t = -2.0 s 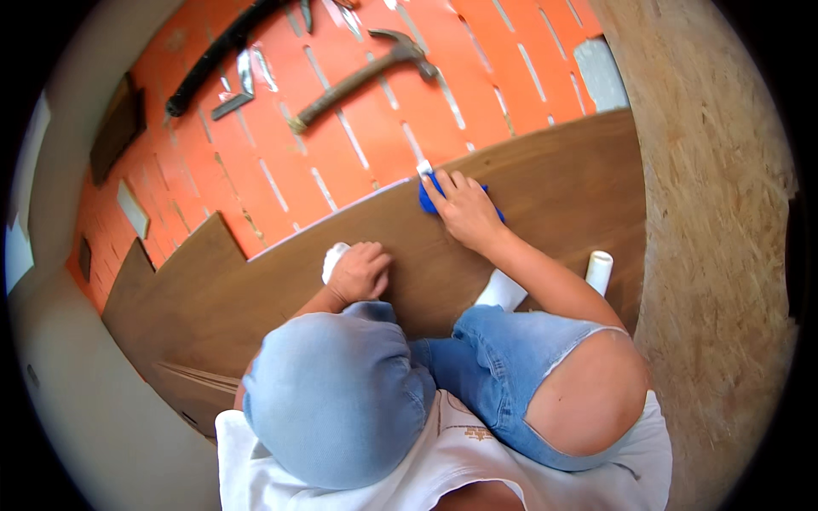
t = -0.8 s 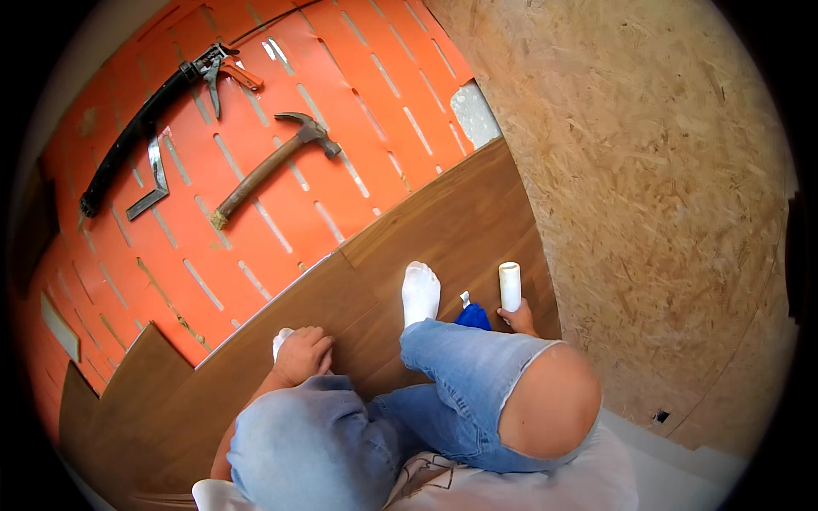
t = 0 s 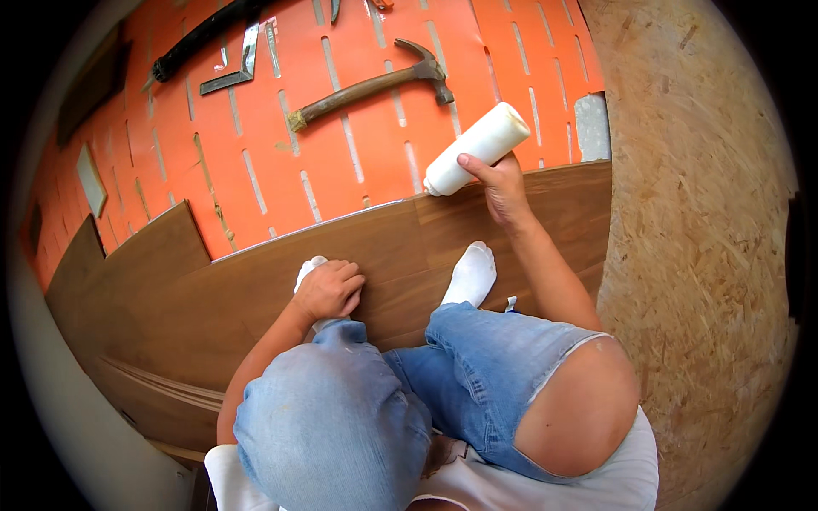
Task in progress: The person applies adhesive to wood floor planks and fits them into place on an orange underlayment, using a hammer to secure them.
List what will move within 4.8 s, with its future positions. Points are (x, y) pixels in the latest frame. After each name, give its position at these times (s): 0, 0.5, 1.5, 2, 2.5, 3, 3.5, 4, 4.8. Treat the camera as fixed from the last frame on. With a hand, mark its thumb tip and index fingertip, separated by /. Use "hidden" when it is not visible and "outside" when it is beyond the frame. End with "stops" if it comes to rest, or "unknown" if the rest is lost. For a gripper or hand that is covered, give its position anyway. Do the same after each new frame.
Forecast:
white glue bottle: (477, 149) (493, 137) (588, 200) (569, 229) (568, 247) stops
claw hammer: (371, 87) (371, 87) (371, 87) (371, 87) (371, 88) (377, 77) (366, 72) (338, 47) (321, 18)
black caulking gun with orange handle: (224, 19) (224, 19) (224, 19) (224, 19) (224, 19) (224, 19) outside outside (155, 20)
left hand: (357, 288)/(354, 287) (353, 290)/(355, 285) (358, 293)/(355, 288) (373, 244)/(373, 235) (342, 109)/(343, 93) (363, 84)/(363, 76) (366, 76)/(361, 59) (342, 52)/(331, 34) (311, 16)/outside
right hand: (466, 156)/(471, 138) (480, 145)/(482, 128) (584, 211)/(596, 179) (575, 250)/(574, 219) (562, 212)/(563, 179) (496, 108)/(489, 91) outside outside (668, 230)/(657, 181)

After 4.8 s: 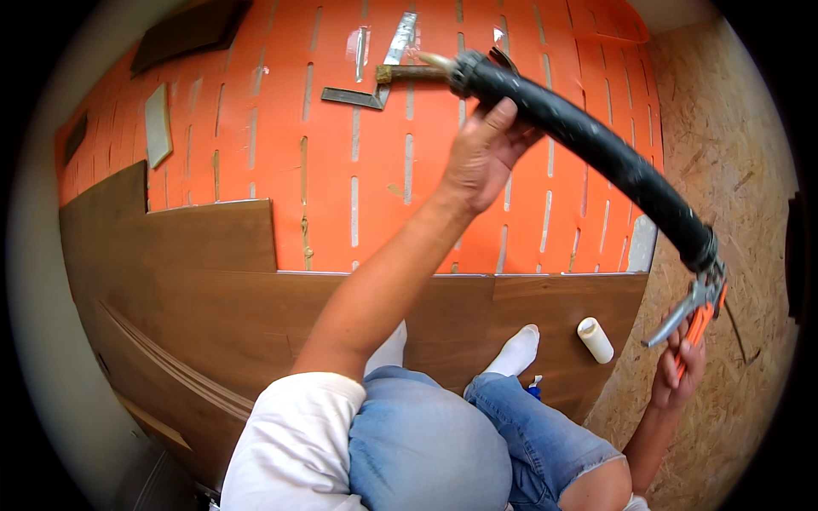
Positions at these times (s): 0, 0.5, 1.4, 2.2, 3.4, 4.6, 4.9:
black caulking gun with orange handle: (607, 156) (608, 270) (603, 257) (588, 285) (591, 353) (661, 283) (652, 284)
left hand: (506, 102)/(522, 91) (534, 206)/(545, 202) (513, 169)/(535, 171) (504, 217)/(533, 219) (528, 274)/(547, 280) (616, 211)/(620, 223) (604, 213)/(611, 223)
right hand: (686, 345)/(686, 306) (650, 434)/(666, 389) (642, 398)/(631, 382) (629, 426)/(624, 406) (609, 477)/(608, 446) (646, 407)/(635, 391) (639, 400)/(629, 390)

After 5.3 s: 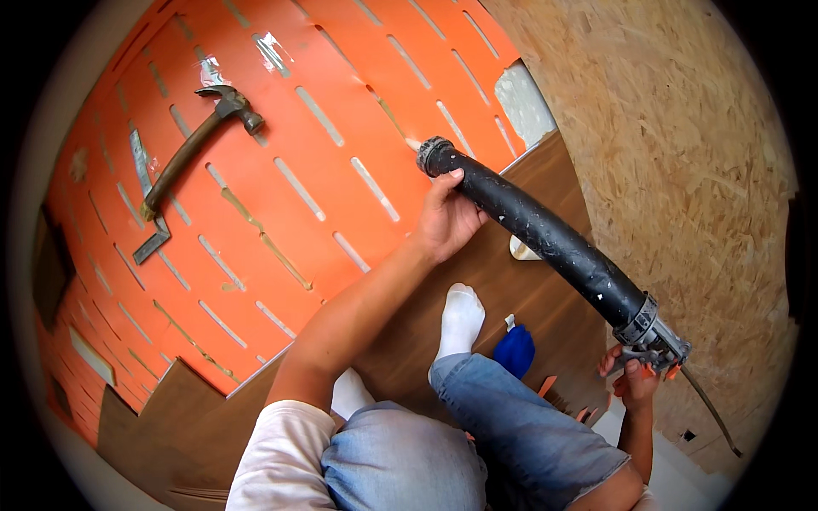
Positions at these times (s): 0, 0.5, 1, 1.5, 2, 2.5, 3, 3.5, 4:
black caulking gun with orange handle: (555, 240) (563, 254) (567, 273) (593, 283) (599, 244) (540, 207) (177, 130) (109, 155) (104, 147)
left hand: (456, 168)/(485, 168) (469, 185)/(497, 182) (482, 205)/(507, 204) (498, 203)/(528, 211) (494, 149)/(525, 162) (438, 168)/(441, 134) (108, 167)/(127, 147) (80, 197)/(91, 183) (86, 181)/(104, 172)
right hand: (632, 365)/(616, 351) (658, 408)/(623, 363) (643, 399)/(624, 379) (696, 406)/(645, 373) (702, 400)/(644, 349) (619, 368)/(612, 323) (416, 145)/(369, 153) (495, 93)/(514, 101) (500, 85)/(514, 88)

